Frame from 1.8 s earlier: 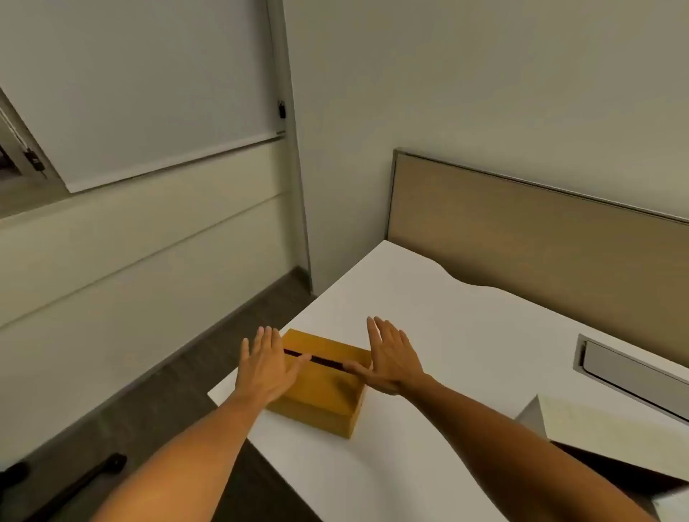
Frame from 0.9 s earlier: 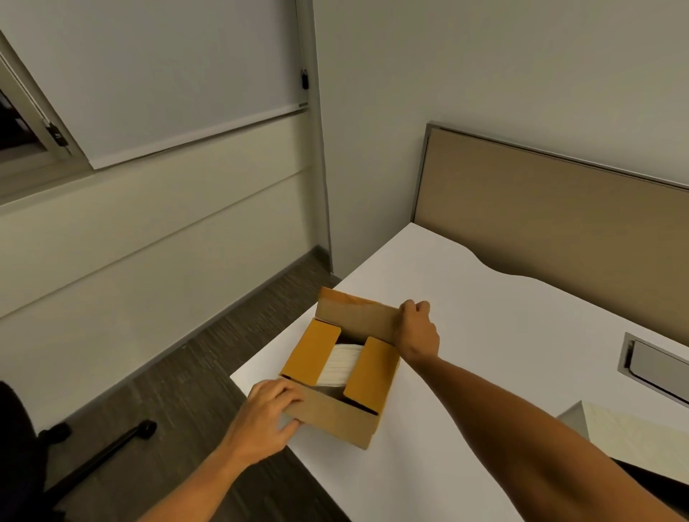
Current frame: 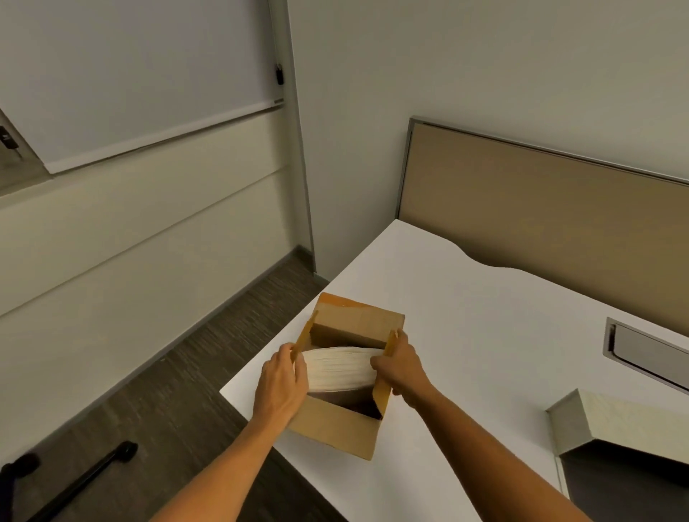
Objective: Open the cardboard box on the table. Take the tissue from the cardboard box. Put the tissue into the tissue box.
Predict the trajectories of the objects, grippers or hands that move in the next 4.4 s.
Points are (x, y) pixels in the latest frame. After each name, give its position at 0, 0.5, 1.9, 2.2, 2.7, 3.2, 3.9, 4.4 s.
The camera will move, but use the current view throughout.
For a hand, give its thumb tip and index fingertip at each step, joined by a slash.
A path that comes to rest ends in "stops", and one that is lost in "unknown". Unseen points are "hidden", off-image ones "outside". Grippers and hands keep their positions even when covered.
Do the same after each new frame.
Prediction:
stack of white tissues: (340, 369) (340, 369) (344, 367) (346, 342) (442, 373) outside outside outside
left hand: (302, 357)/(297, 348) (266, 361)/(261, 360) (320, 391)/(328, 355) (322, 362)/(329, 316) (402, 390)/(405, 330) outside/(507, 471) outside/(497, 503) outside/(512, 516)
right hand: (370, 357)/(393, 331) (408, 381)/(437, 352) (364, 379)/(365, 344) (371, 352)/(376, 309) (481, 390)/(488, 352) outside outside outside

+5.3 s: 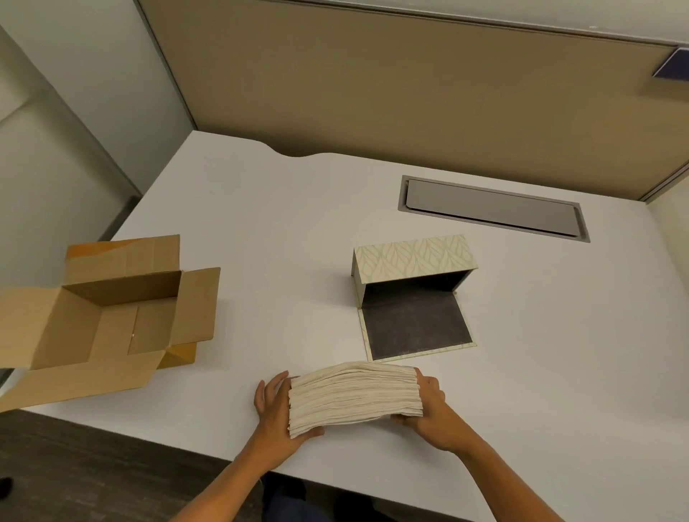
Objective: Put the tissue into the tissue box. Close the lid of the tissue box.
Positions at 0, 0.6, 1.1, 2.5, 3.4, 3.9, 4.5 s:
stack of white tissues: (354, 396) (355, 400) (358, 394) (420, 303) (420, 303) (431, 310) (431, 310)
cream patterned tissue box: (415, 291) (415, 291) (415, 291) (415, 291) (415, 291) (421, 277) (427, 299)
left hand: (325, 426)/(305, 377) (325, 427)/(305, 373) (319, 413)/(292, 367) (380, 301)/(366, 313) (373, 298)/(362, 308) (378, 273)/(369, 242) (386, 308)/(379, 272)
right hand: (386, 412)/(389, 372) (387, 419)/(397, 369) (395, 402)/(399, 367) (456, 288)/(460, 291) (454, 287)/(468, 284) (458, 259)/(463, 226) (468, 292)/(470, 250)

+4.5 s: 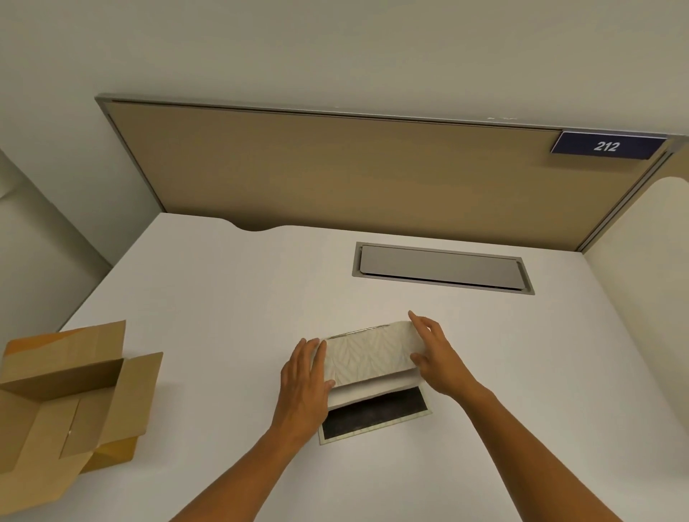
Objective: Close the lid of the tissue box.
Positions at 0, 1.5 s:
cream patterned tissue box: (371, 368) (370, 391)
left hand: (330, 381)/(322, 344) (327, 408)/(311, 376)
right hand: (412, 357)/(410, 315) (411, 388)/(417, 373)

